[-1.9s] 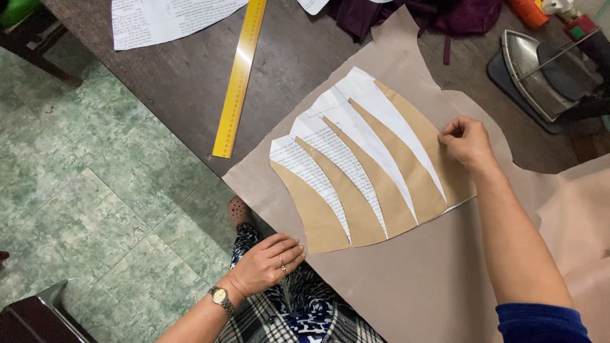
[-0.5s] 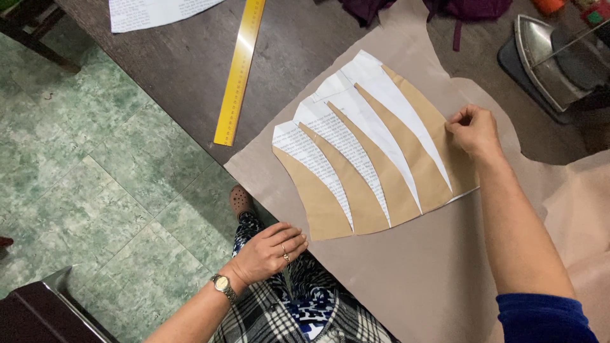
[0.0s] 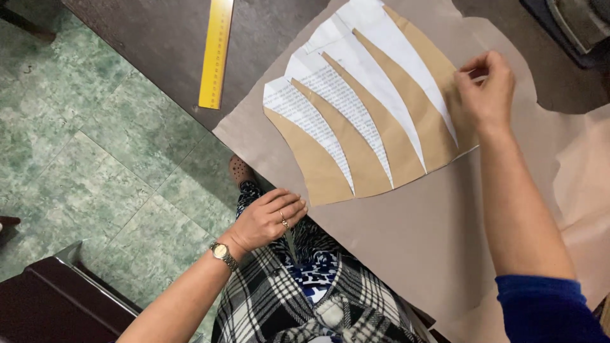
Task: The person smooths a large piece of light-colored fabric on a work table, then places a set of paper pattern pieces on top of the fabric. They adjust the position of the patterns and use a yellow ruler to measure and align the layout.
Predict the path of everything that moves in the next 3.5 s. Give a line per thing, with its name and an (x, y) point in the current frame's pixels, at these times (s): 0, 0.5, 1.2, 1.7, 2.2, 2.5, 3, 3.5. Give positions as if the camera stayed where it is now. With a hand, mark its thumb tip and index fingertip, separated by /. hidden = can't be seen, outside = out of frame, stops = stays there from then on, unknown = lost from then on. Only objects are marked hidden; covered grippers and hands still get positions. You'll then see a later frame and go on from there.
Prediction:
yellow ruler: (220, 21) (220, 21) (220, 21) outside outside outside outside (234, 31)
left hand: (297, 214)/(308, 210) (301, 219)/(304, 214) (243, 96)/(231, 74) (175, 56)/(167, 3) (59, 79)/(72, 73) (58, 59)/(66, 47) (205, 76)/(210, 68) outside
right hand: (462, 75)/(466, 70) (464, 136)/(469, 134) (404, 138)/(406, 135) (305, 101)/(309, 100) (290, 74)/(288, 75) (276, 51)/(275, 53) (190, 104)/(226, 82) (159, 122)/(195, 127)

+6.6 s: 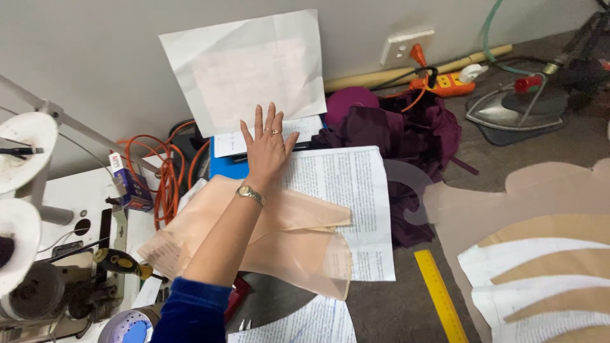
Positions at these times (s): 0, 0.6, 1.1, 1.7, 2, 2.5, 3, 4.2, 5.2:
yellow ruler: (446, 310) outside outside outside outside outside outside outside outside
left hand: (298, 133)/(280, 113) outside/(447, 328) outside/(449, 300) (467, 342)/(453, 292) outside/(456, 293) stops
right hand: (395, 321)/(407, 339) outside outside outside outside outside outside outside outside

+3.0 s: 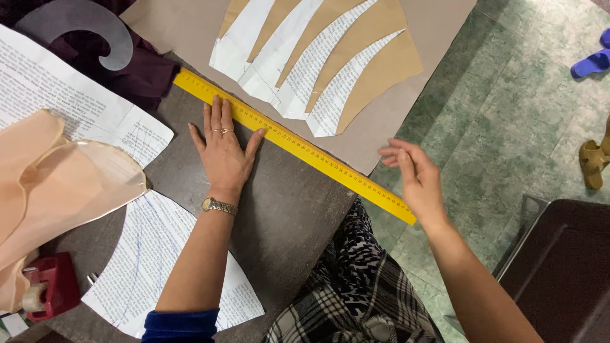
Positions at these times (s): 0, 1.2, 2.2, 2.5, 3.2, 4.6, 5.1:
yellow ruler: (292, 144) (290, 142) (288, 142) (281, 144) (266, 133) hidden hidden
right hand: (402, 153)/(388, 142) (350, 139)/(335, 132) (351, 125)/(336, 122) (278, 77)/(263, 75) (233, 25)/(228, 35) unknown

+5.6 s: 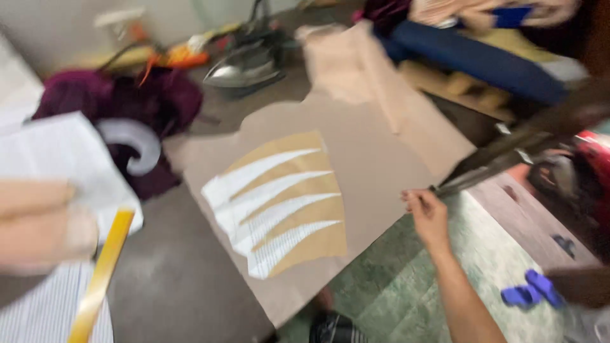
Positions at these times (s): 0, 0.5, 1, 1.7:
yellow ruler: hidden outside (80, 332) (135, 319)
right hand: (412, 194)/(406, 195) (367, 153)/(364, 157) (337, 170)/(334, 173) (294, 150)/(293, 156)

